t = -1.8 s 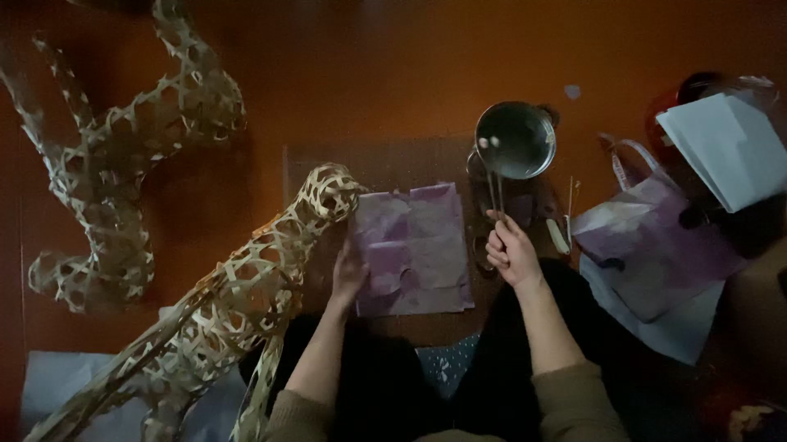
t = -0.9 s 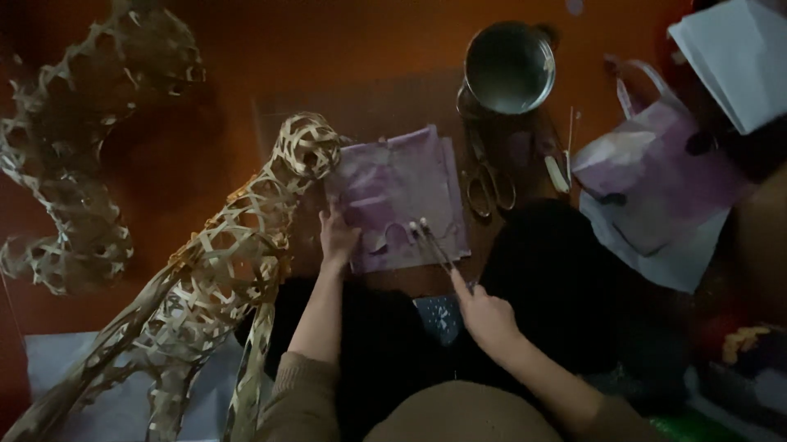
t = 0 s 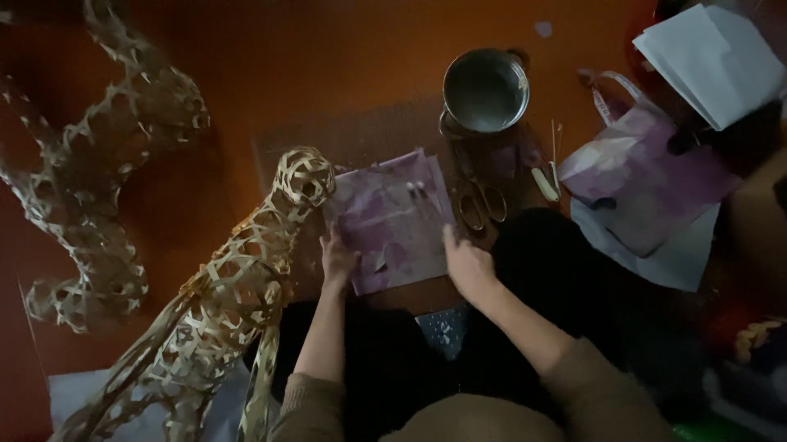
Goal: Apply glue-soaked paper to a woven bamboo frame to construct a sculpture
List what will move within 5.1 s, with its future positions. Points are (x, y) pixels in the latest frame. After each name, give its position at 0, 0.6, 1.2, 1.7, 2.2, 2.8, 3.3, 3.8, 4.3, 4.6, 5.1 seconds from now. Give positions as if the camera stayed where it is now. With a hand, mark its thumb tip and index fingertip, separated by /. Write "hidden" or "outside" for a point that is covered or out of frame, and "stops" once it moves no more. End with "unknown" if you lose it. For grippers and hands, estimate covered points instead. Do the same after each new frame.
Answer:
pair of glue toothbrushes: (434, 215) (456, 230) (418, 246) (479, 117) (460, 129) (471, 142) (448, 147) (359, 201) (364, 263) (393, 265) (413, 226)
notched purple paper sheet: (389, 219) (389, 219) (389, 219) (389, 219) (389, 219) (389, 219) (389, 219) (389, 219) (378, 205) (383, 207) (389, 212)
left hand: (361, 254)/(332, 220) (361, 255)/(332, 220) (358, 253)/(330, 220) (358, 244)/(346, 213) (321, 222)/(315, 219) (365, 245)/(361, 242) (363, 268)/(359, 251) (352, 243)/(354, 241) (342, 235)/(345, 236) (349, 244)/(356, 247) (351, 247)/(353, 256)
right hand: (457, 252)/(450, 226) (472, 254)/(479, 256) (450, 265)/(447, 256) (494, 156)/(499, 160) (470, 160)/(459, 156) (484, 177)/(469, 170) (474, 193)/(453, 188) (387, 235)/(378, 220) (414, 311)/(391, 279) (423, 292)/(413, 275) (432, 262)/(426, 245)

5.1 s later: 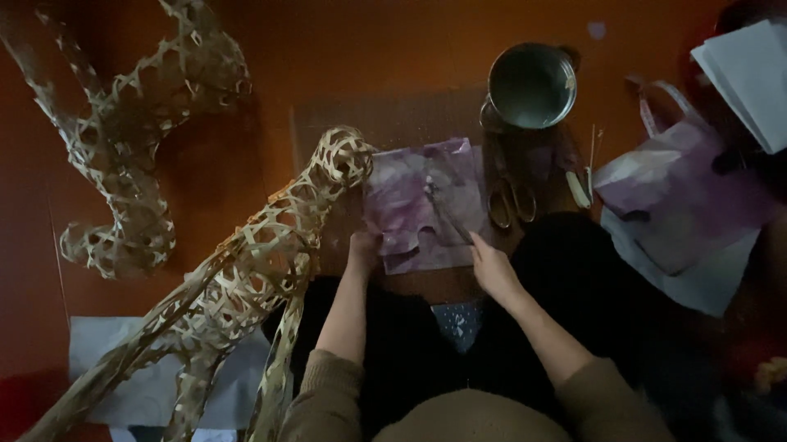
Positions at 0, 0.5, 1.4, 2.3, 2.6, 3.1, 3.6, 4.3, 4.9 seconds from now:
woven bamboo animal frame: (243, 280) (243, 280) (243, 280) (243, 280) (243, 280) (243, 280) (243, 280) (243, 280) (217, 293)
pair of glue toothbrushes: (451, 216) (413, 162) (431, 164) (506, 203) (543, 103) (540, 120) stops
notched purple paper sheet: (423, 200) (421, 199) (426, 198) (428, 195) (429, 189) (430, 196) (424, 195) (424, 184) (414, 198)
metal scissors: (509, 192) (509, 192) (509, 192) (509, 192) (509, 192) (507, 178) (539, 165) hidden hidden
left hand: (377, 231)/(377, 240) (383, 234)/(385, 234) (381, 235)/(382, 233) (382, 227)/(384, 232) (378, 228)/(380, 234) (386, 223)/(386, 220) (386, 220)/(381, 217) (402, 244)/(401, 238) (268, 340)/(225, 331)
right hand: (467, 255)/(461, 237) (421, 181)/(436, 200) (449, 198)/(447, 201) (536, 227)/(531, 226) (566, 129)/(567, 141) (507, 192)/(521, 185) (534, 185)/(546, 175) (451, 190)/(431, 201) (450, 187)/(441, 213)

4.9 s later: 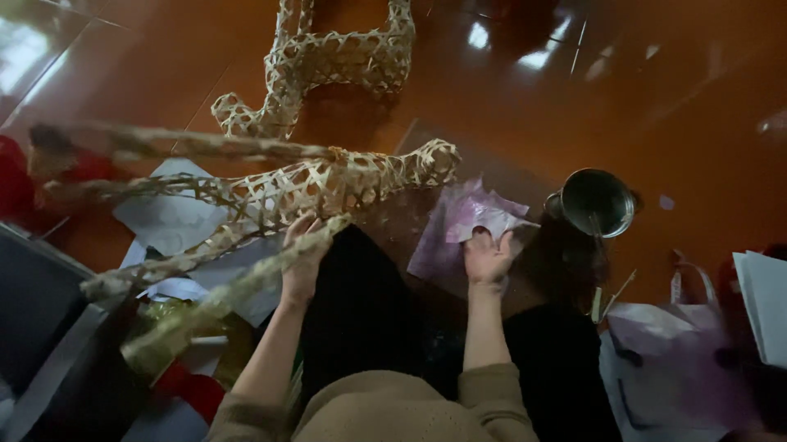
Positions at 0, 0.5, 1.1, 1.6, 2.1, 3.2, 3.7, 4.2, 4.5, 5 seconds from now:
woven bamboo animal frame: (301, 194) (360, 155) (405, 198) (396, 200) (399, 203) (410, 197) (410, 197) (413, 183) (413, 184) (406, 191)
notched purple paper sheet: (483, 215) (599, 250) (564, 234) (456, 196) (440, 196) (453, 208) (448, 206) (442, 199) (442, 198) (436, 200)
left hand: (325, 236)/(301, 213) (380, 189)/(371, 175) (433, 239)/(430, 227) (370, 168)/(379, 164) (385, 166)/(381, 165) (409, 173)/(405, 175) (406, 174)/(401, 174) (422, 160)/(434, 130) (440, 157)/(448, 157) (436, 135)/(436, 123)
right hand: (512, 224)/(495, 238) (663, 295)/(646, 269) (510, 256)/(532, 240) (403, 231)/(418, 209) (401, 222)/(412, 198) (515, 194)/(516, 206) (450, 202)/(454, 188) (433, 222)/(453, 189) stops

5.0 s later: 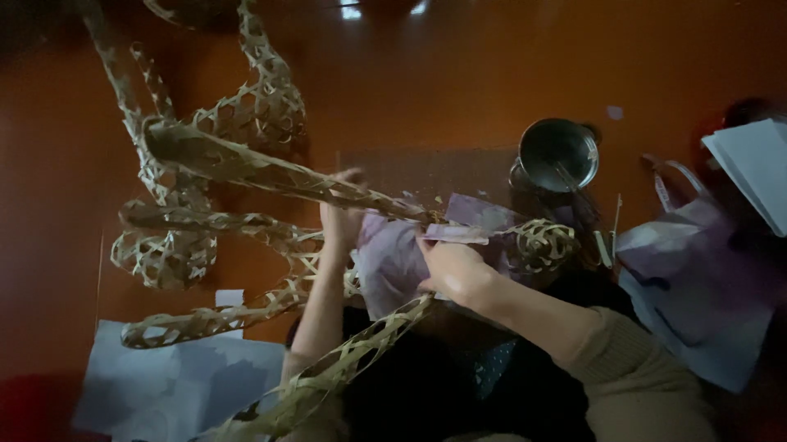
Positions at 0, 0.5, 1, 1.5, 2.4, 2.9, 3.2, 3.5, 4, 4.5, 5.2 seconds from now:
woven bamboo animal frame: (375, 268) (361, 262) (360, 248) (360, 250) (359, 266) (373, 287) (393, 295) (389, 291) (392, 288) (397, 285) (408, 397)
notched purple paper sheet: (412, 260) (411, 249) (412, 233) (411, 210) (403, 219) (438, 291) (460, 297) (454, 288) (450, 293) (459, 289) (451, 324)
left hand: (375, 189)/(369, 177) (407, 249)/(407, 225) (406, 205)/(413, 204) (389, 223)/(380, 218) (414, 270)/(417, 264) (434, 269)/(433, 237) (464, 256)/(467, 245) (454, 265)/(451, 246) (469, 259)/(454, 238) (478, 254)/(469, 235) (403, 264)/(403, 243)
right hand: (418, 291)/(421, 236) (423, 281)/(418, 233) (422, 246)/(425, 198) (417, 192)/(424, 164) (413, 199)/(421, 172) (449, 286)/(454, 241) (475, 263)/(486, 241) (477, 239)/(479, 259) (448, 294)/(456, 246) (478, 222)/(452, 230) (579, 388)/(516, 329)

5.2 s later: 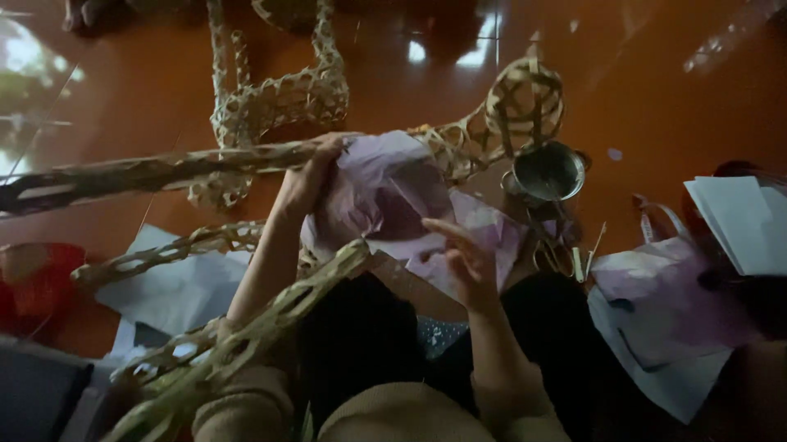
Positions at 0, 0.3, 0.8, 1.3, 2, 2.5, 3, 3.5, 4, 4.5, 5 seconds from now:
woven bamboo animal frame: (338, 221) (333, 236) (329, 234) (332, 237) (334, 244) (341, 243) (343, 244) (337, 234) (341, 227) (344, 226) (338, 220)
notched purple paper sheet: (384, 196) (354, 162) (341, 167) (344, 168) (347, 171) (358, 170) (359, 172) (341, 158) (331, 154) (333, 155) (322, 146)
left hand: (354, 131)/(363, 131) (306, 124)/(331, 136) (289, 138)/(306, 150) (296, 140)/(304, 138) (299, 141)/(302, 149) (316, 135)/(316, 143) (312, 140)/(315, 149) (289, 135)/(301, 143) (283, 132)/(300, 137) (273, 132)/(286, 129) (270, 131)/(283, 128)
right hand: (456, 247)/(431, 218) (420, 173)/(410, 180) (378, 210)/(389, 209) (390, 197)/(391, 196) (390, 200)/(389, 198) (371, 224)/(371, 221) (373, 226)/(370, 229) (354, 241)/(370, 221) (356, 216)/(371, 225) (358, 210)/(367, 219) (353, 244)/(365, 235)

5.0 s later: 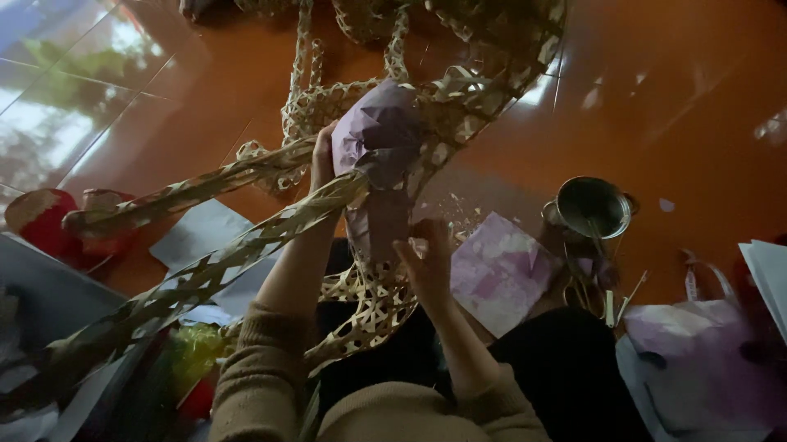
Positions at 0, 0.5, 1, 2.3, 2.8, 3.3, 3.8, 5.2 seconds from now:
woven bamboo animal frame: (379, 221) (375, 223) (354, 138) (357, 113) stops
pair of glue toothbrushes: (599, 243) (599, 243) (599, 243) (599, 243) (599, 243) (599, 243) (599, 243) (567, 205)
notched purple paper sheet: (379, 150) (373, 151) (286, 67) (319, 102) stops
stack of purple-stained paper: (502, 273) (502, 273) (502, 273) (497, 242) (503, 264) (464, 172) (481, 203) (485, 205)
left hand: (339, 125)/(350, 125) (329, 131)/(334, 127) (297, 131)/(302, 129) (449, 258)/(450, 256) (468, 277)/(463, 272) (431, 205)/(432, 209) (446, 234)/(440, 229) (444, 229)/(437, 230)
right hand: (397, 236)/(410, 231) (392, 230)/(415, 225) (461, 243)/(461, 234) (446, 257)/(453, 242) (481, 276)/(506, 264) (412, 251)/(419, 240) (562, 269)/(572, 269) (559, 237)/(551, 230)

